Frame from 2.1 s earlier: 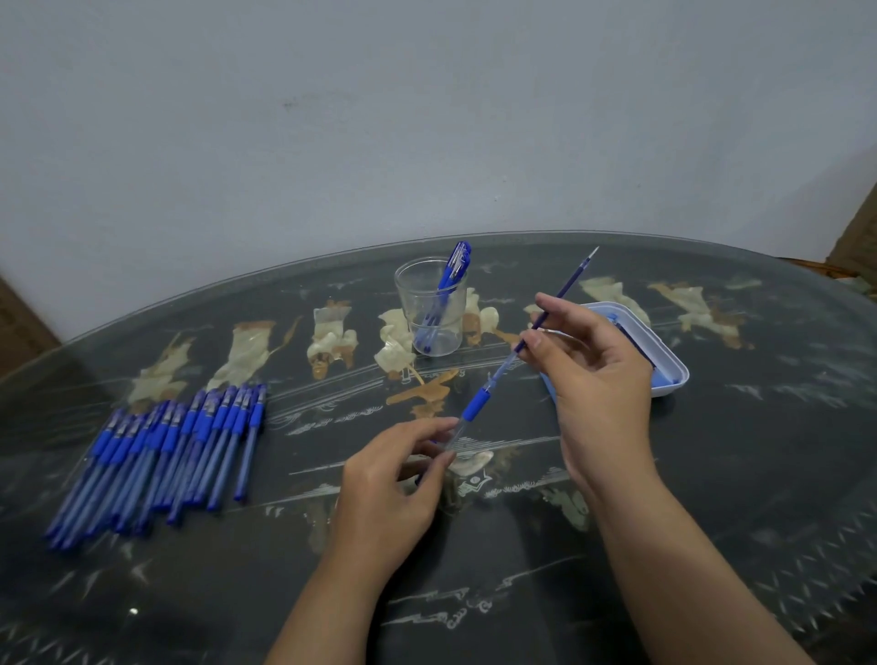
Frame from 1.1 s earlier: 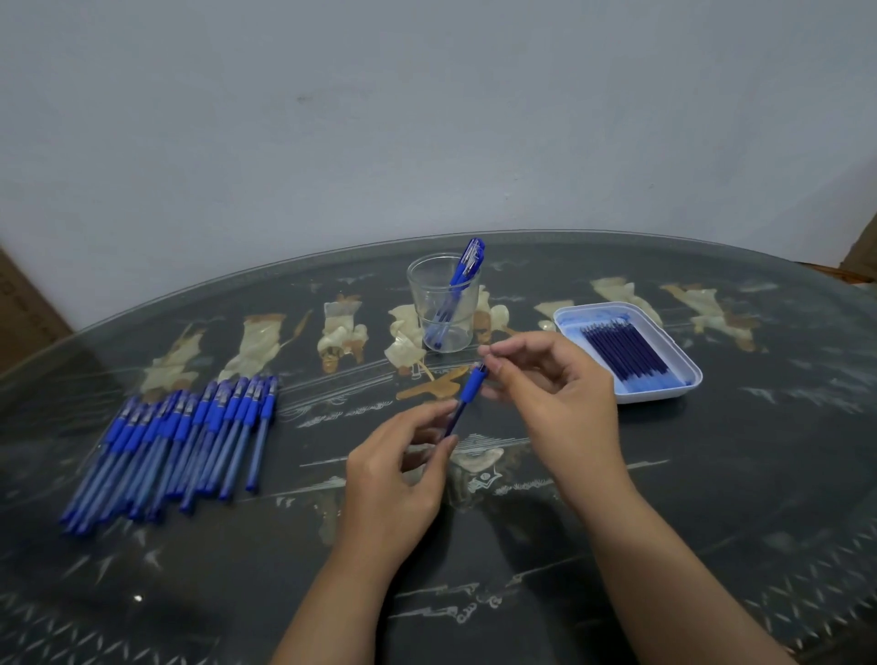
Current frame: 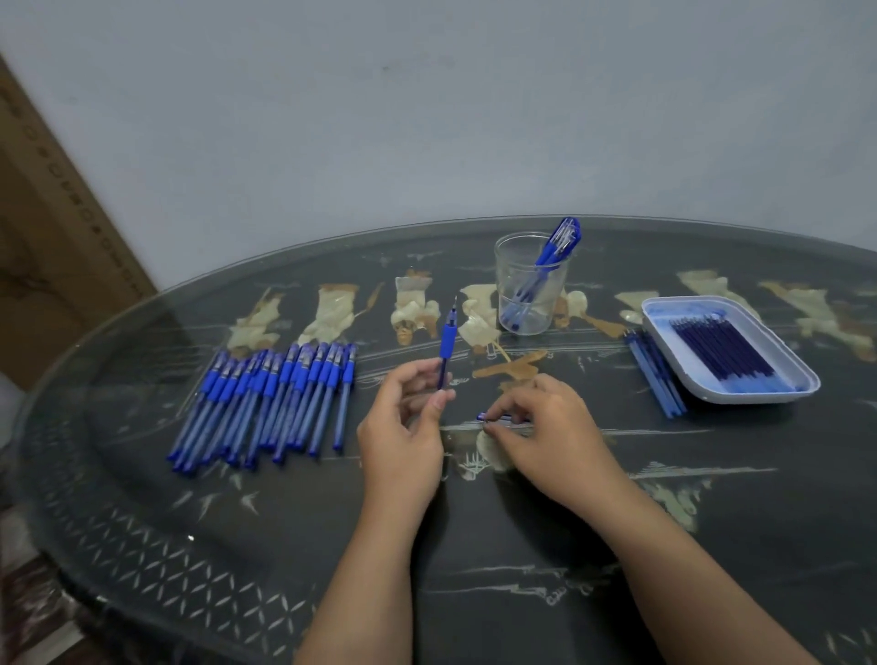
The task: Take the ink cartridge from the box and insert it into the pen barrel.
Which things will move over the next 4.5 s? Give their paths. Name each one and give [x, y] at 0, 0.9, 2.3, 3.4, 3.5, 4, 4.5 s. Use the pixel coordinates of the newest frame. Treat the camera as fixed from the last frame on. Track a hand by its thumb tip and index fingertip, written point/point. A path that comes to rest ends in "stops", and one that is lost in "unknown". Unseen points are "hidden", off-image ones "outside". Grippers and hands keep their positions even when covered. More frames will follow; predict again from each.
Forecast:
blue pen barrel: [445, 359] [476, 383] [488, 381] [480, 374] [472, 370] [477, 369] [497, 381]
blue pen cap: [488, 417] [488, 417] [488, 417] [488, 417] [488, 417] [550, 333] [562, 322]
small metal pen tip: hidden [511, 348] [516, 337] [507, 333] [493, 328] [500, 327] [525, 343]
left hand: [444, 398]/[443, 369] [454, 416]/[477, 388] [472, 418]/[490, 371] [464, 414]/[486, 370] [460, 412]/[477, 365] [462, 412]/[481, 363] [473, 421]/[498, 375]
right hand: [486, 429]/[485, 425] [513, 354]/[512, 348] [520, 350]/[518, 342] [527, 339]/[512, 336] [505, 375]/[504, 355] [544, 354]/[542, 322] [548, 324]/[574, 309]

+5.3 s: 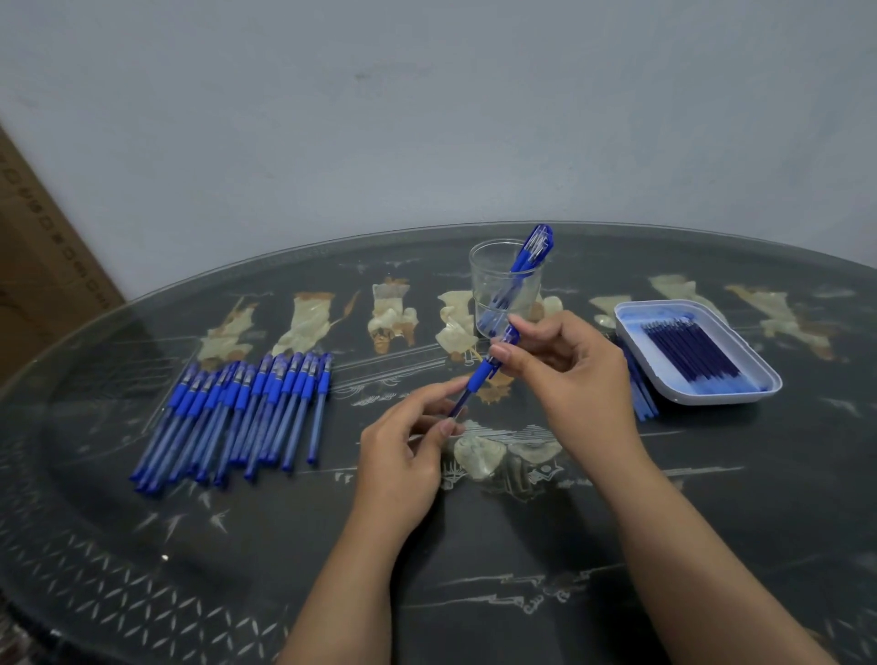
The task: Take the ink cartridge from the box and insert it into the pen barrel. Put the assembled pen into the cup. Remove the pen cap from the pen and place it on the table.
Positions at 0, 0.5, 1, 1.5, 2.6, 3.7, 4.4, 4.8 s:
blue pen barrel: [471, 388] [466, 390] [468, 384] [555, 202] [511, 278] hidden hidden hidden
blue pen cap: [506, 341] [497, 342] [499, 340] [613, 152] hidden hidden hidden hidden
blue pen barrel: [319, 409] [319, 409] [319, 409] [319, 409] [319, 409] [325, 400] [405, 401] [546, 437]
blue pen cap: [326, 363] [326, 363] [326, 363] [326, 363] [326, 363] [319, 365] [361, 377] [496, 438]
left hand: [449, 429]/[473, 385] [446, 429]/[470, 385] [451, 422]/[467, 387] [441, 430]/[431, 390] [433, 427]/[429, 391] [265, 449]/[256, 412] [345, 428]/[333, 373] [486, 453]/[501, 441]
right hand: [490, 357]/[510, 340] [483, 355]/[505, 356] [480, 361]/[503, 331] [593, 174]/[637, 136] [558, 329]/[569, 309] [318, 420]/[331, 395] [437, 427]/[417, 408] [594, 448]/[563, 434]

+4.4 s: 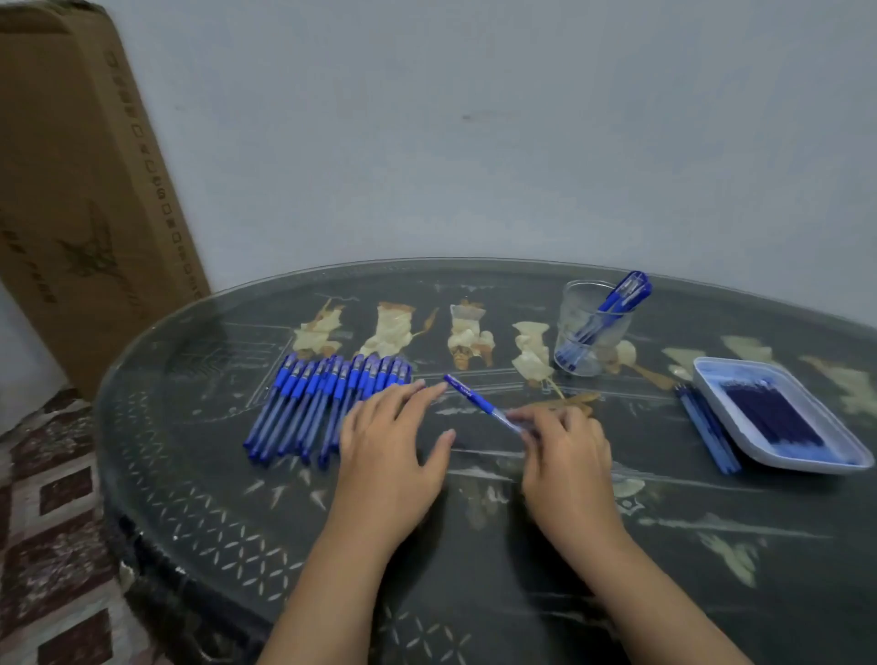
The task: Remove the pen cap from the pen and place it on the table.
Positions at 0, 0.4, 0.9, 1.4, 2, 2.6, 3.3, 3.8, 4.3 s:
blue pen barrel: [499, 415] [637, 472] [662, 483] [666, 484] [685, 474] [674, 480] [669, 474] stops
blue pen cap: [459, 387] [598, 466] [644, 478] [651, 478] [612, 452] [618, 462] [649, 471] [681, 480] [681, 480]
small metal pen tip: hidden hidden hidden hidden [634, 464] [625, 471] [620, 466] stops
left hand: [452, 431]/[445, 378] [577, 478]/[594, 468] [617, 483]/[627, 470] [603, 480]/[617, 469] [563, 457]/[579, 449] [568, 462]/[581, 452] [621, 455]/[606, 474] [632, 472]/[618, 447] [626, 467]/[621, 451]
right hand: [527, 445]/[512, 424] [682, 492]/[655, 472] [663, 492]/[649, 473] [666, 491]/[656, 470] [670, 482]/[679, 466] [661, 487]/[666, 481] [655, 479]/[650, 466] [657, 477]/[651, 459] [657, 475]/[648, 459]

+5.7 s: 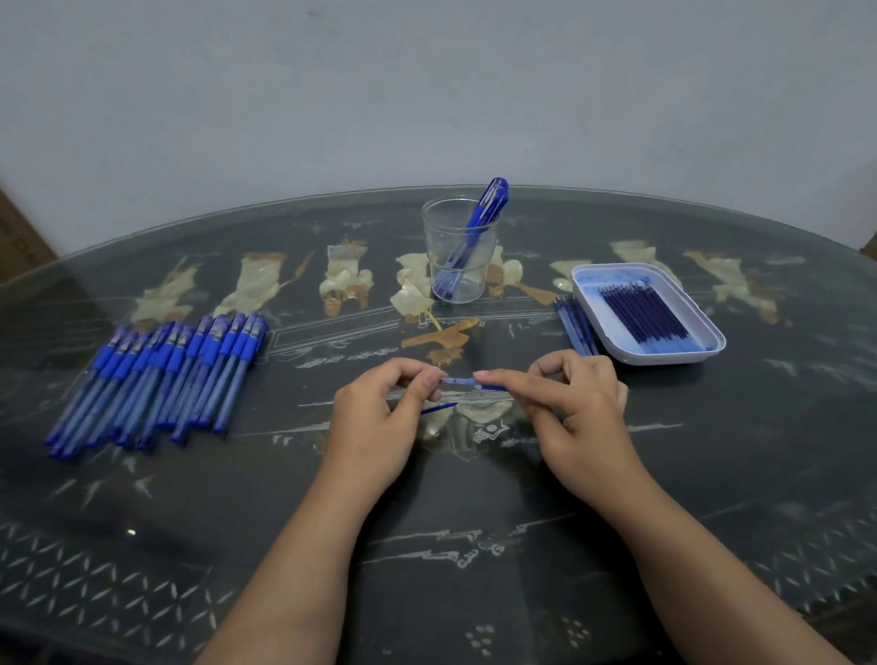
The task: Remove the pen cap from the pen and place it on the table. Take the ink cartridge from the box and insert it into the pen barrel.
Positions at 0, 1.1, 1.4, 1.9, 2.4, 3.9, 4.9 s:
blue pen barrel: [499, 387] [509, 380] [522, 377] [524, 376] [511, 369] [478, 352] [411, 328]
pale empty ink cartridge: hidden [451, 370] [453, 365] [458, 359] [517, 293] [635, 196] hidden
left hand: [432, 372]/[444, 383] [424, 422]/[422, 407] [439, 415]/[422, 399] [452, 416]/[417, 397] [518, 446]/[485, 402] [458, 400]/[467, 370] [419, 371]/[409, 343]
right hand: [525, 393]/[486, 356] [523, 384]/[492, 354] [521, 381]/[501, 354] [522, 373]/[510, 361] [518, 355]/[518, 344] [634, 192]/[654, 135] [560, 331]/[545, 310]

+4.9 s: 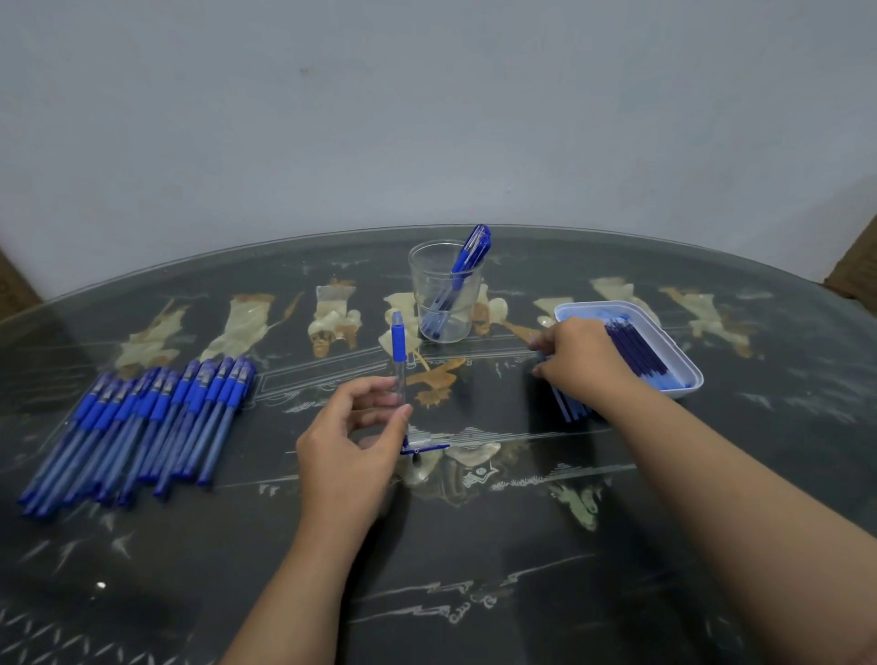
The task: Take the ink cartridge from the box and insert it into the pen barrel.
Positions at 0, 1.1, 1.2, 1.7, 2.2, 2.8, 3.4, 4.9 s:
blue pen barrel: [400, 373] [402, 377] [402, 377] [405, 376] [410, 376] [463, 407] [468, 414] [343, 362]
left hand: [409, 416]/[398, 389] [407, 419]/[399, 389] [409, 420]/[399, 389] [413, 422]/[403, 392] [417, 424]/[409, 392] [438, 439]/[452, 409] [445, 445]/[458, 412] [350, 398]/[340, 372]
right hand: [546, 369]/[530, 348] [610, 347]/[594, 336] [605, 362]/[594, 351] [613, 373]/[595, 357] [599, 346]/[586, 324] [559, 338]/[551, 312] [568, 341]/[562, 318] [405, 463]/[411, 450]

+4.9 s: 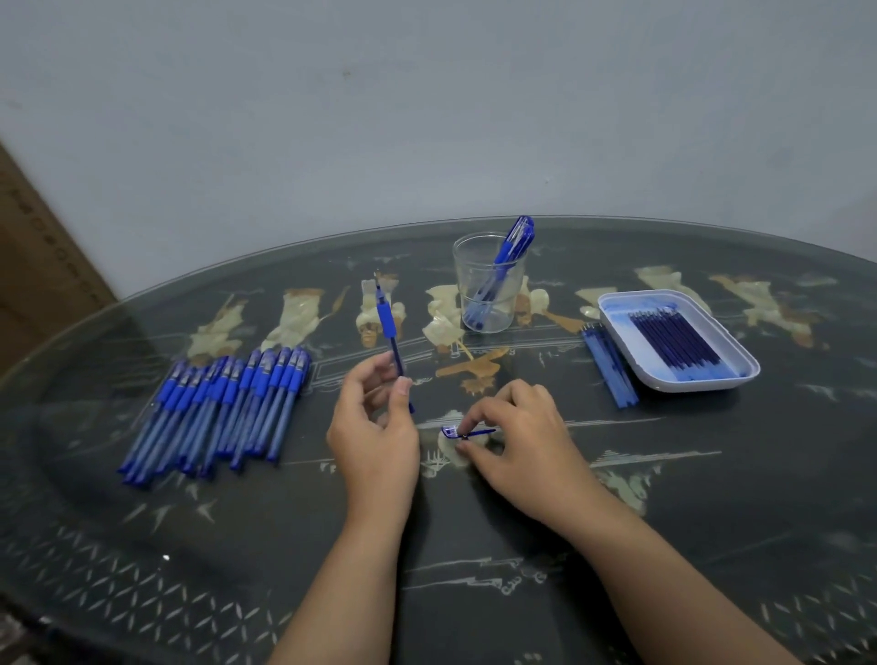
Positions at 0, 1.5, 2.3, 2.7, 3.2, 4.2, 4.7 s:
blue pen barrel: [395, 350] [491, 382] [490, 383] [489, 382] [489, 383] [464, 368] [500, 382]
blue pen cap: [463, 432] [463, 432] [463, 432] [463, 432] [463, 432] [591, 320] [565, 308]
small metal pen tip: hidden [534, 342] [539, 339] [537, 339] [534, 344] [471, 308] [524, 333]
left hand: [401, 384]/[393, 359] [460, 412]/[486, 383] [461, 413]/[484, 386] [462, 412]/[485, 385] [459, 411]/[484, 384] [458, 406]/[454, 337] [477, 423]/[499, 357]
right hand: [453, 446]/[458, 434] [529, 350]/[533, 319] [523, 344]/[541, 344] [517, 355]/[528, 326] [516, 351]/[526, 358] [588, 343]/[583, 295] [555, 324]/[561, 279]

